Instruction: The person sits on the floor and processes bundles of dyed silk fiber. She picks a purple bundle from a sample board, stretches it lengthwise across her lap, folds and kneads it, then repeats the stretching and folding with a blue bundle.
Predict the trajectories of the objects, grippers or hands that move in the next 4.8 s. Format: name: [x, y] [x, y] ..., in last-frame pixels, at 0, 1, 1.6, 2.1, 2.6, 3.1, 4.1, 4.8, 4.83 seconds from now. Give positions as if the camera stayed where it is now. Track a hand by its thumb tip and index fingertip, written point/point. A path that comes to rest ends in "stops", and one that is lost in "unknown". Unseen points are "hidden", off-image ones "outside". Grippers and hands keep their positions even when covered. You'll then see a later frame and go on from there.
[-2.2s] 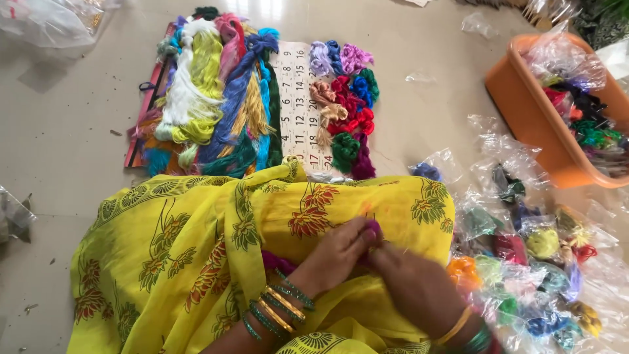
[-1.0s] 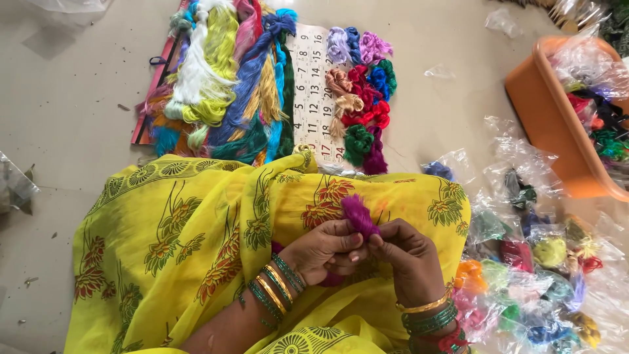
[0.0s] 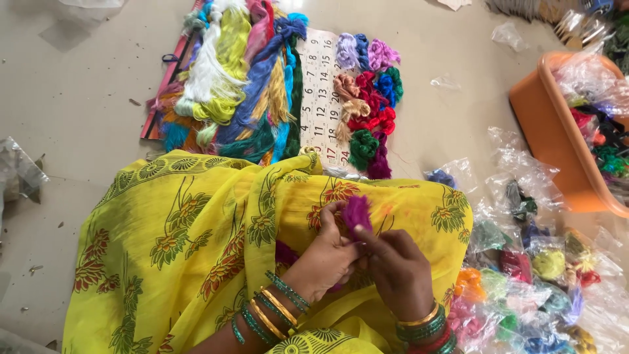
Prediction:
purple silk fiber bundle: [355, 220] [358, 229] [358, 250] [362, 236] [357, 235] [353, 234] [346, 245] [375, 248] [377, 248]
left hand: [364, 244]/[346, 207] [359, 241]/[367, 228] [351, 239]/[362, 252] [348, 227]/[350, 246] [346, 228]/[351, 237] [346, 227]/[351, 237] [346, 235]/[353, 236] [359, 250]/[353, 206] [359, 252]/[354, 207]
right hand: [374, 255]/[363, 228] [371, 244]/[380, 236] [374, 254]/[374, 244] [378, 256]/[380, 232] [366, 246]/[369, 222] [364, 245]/[369, 231] [360, 251]/[361, 238] [404, 256]/[408, 243] [403, 257]/[407, 243]

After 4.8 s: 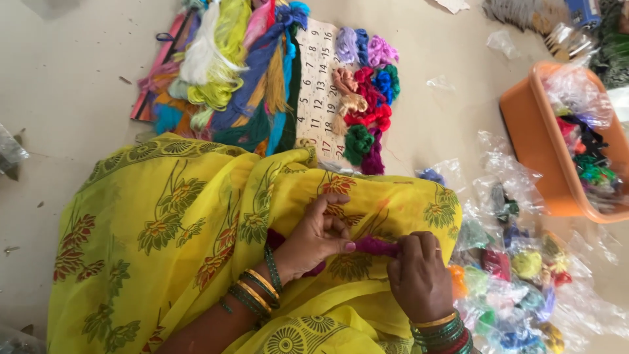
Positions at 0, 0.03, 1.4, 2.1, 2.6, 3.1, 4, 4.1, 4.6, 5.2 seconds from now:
purple silk fiber bundle: [370, 246] [371, 246] [372, 226] [362, 237] [352, 236] [343, 222] [338, 234] [343, 232] [339, 234] [346, 225]
left hand: [353, 247]/[349, 203] [353, 248]/[350, 204] [321, 207]/[331, 226] [359, 261]/[373, 255] [345, 242]/[352, 263] [339, 236]/[347, 245] [339, 242]/[339, 233] [335, 237]/[334, 228] [335, 227]/[335, 221] [340, 225]/[342, 210]
right hand: [397, 255]/[402, 241] [397, 256]/[401, 242] [463, 268]/[449, 253] [381, 229]/[373, 215] [374, 224]/[370, 211] [363, 245]/[354, 231] [352, 242]/[344, 221] [355, 237]/[348, 219] [351, 240]/[356, 221] [356, 234]/[353, 219]

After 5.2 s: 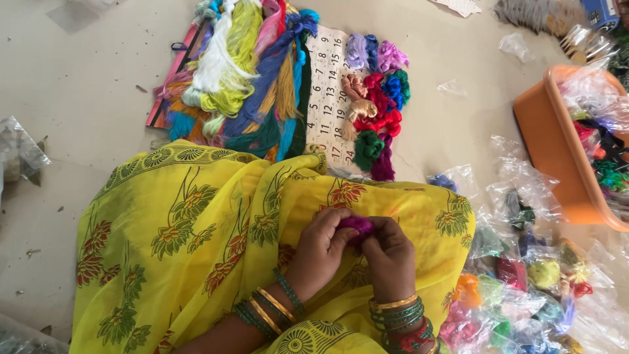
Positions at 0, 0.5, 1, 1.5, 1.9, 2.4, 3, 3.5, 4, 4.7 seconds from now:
purple silk fiber bundle: [356, 229] [355, 237] [360, 235] [359, 224] [358, 230] [365, 245] [363, 236] [361, 204] [348, 122] [350, 104]
small beige silk skein: [361, 110] [361, 110] [361, 110] [361, 110] [361, 110] [361, 110] [361, 110] [361, 110] [361, 110] [388, 116]
left hand: [349, 230]/[351, 215] [346, 230]/[355, 229] [353, 232]/[350, 236] [364, 238]/[355, 223] [354, 242]/[354, 224] [354, 256]/[354, 247] [354, 246]/[356, 233] [346, 207]/[352, 201] [286, 150]/[268, 133] [208, 134]/[191, 127]
right hand: [366, 238]/[363, 223] [364, 234]/[372, 223] [369, 238]/[373, 221] [368, 229]/[373, 215] [369, 236]/[371, 222] [375, 243]/[374, 229] [374, 245]/[370, 230] [372, 217]/[375, 210] [343, 132]/[345, 118] [361, 123]/[358, 116]

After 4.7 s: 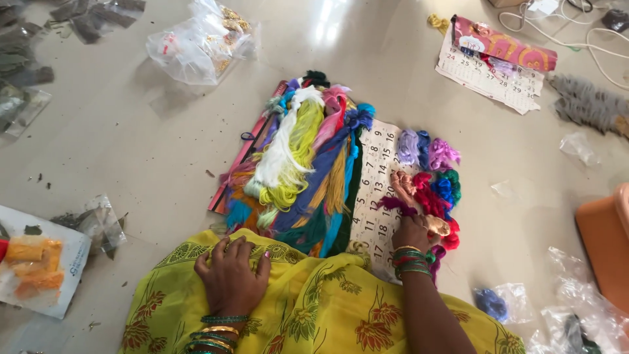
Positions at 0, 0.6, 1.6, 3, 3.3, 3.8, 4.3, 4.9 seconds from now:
purple silk fiber bundle: [396, 206] [412, 218] hidden [408, 227] stops
turquoise blue silk fiber bundle: [349, 177] [349, 177] [353, 160] outside outside outside outside outside
left hand: [264, 257]/[250, 246] [268, 254]/[252, 245] [263, 244]/[249, 235] outside outside outside outside outside
right hand: [406, 229]/[404, 220] [392, 220]/[392, 202] [355, 151]/[355, 147] outside outside outside outside outside

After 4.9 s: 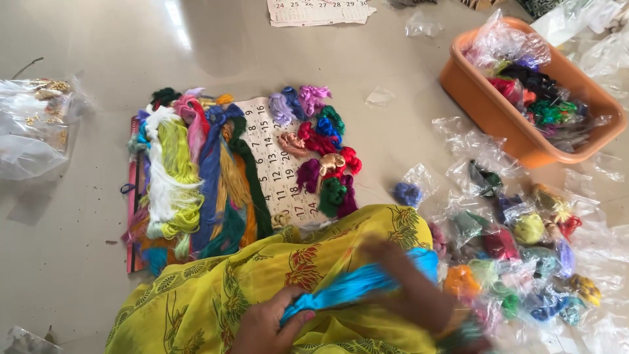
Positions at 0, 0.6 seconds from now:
left hand: [311, 314]/[305, 294] [294, 329]/[285, 305]
right hand: [369, 299]/[365, 250] [462, 259]/[450, 246]

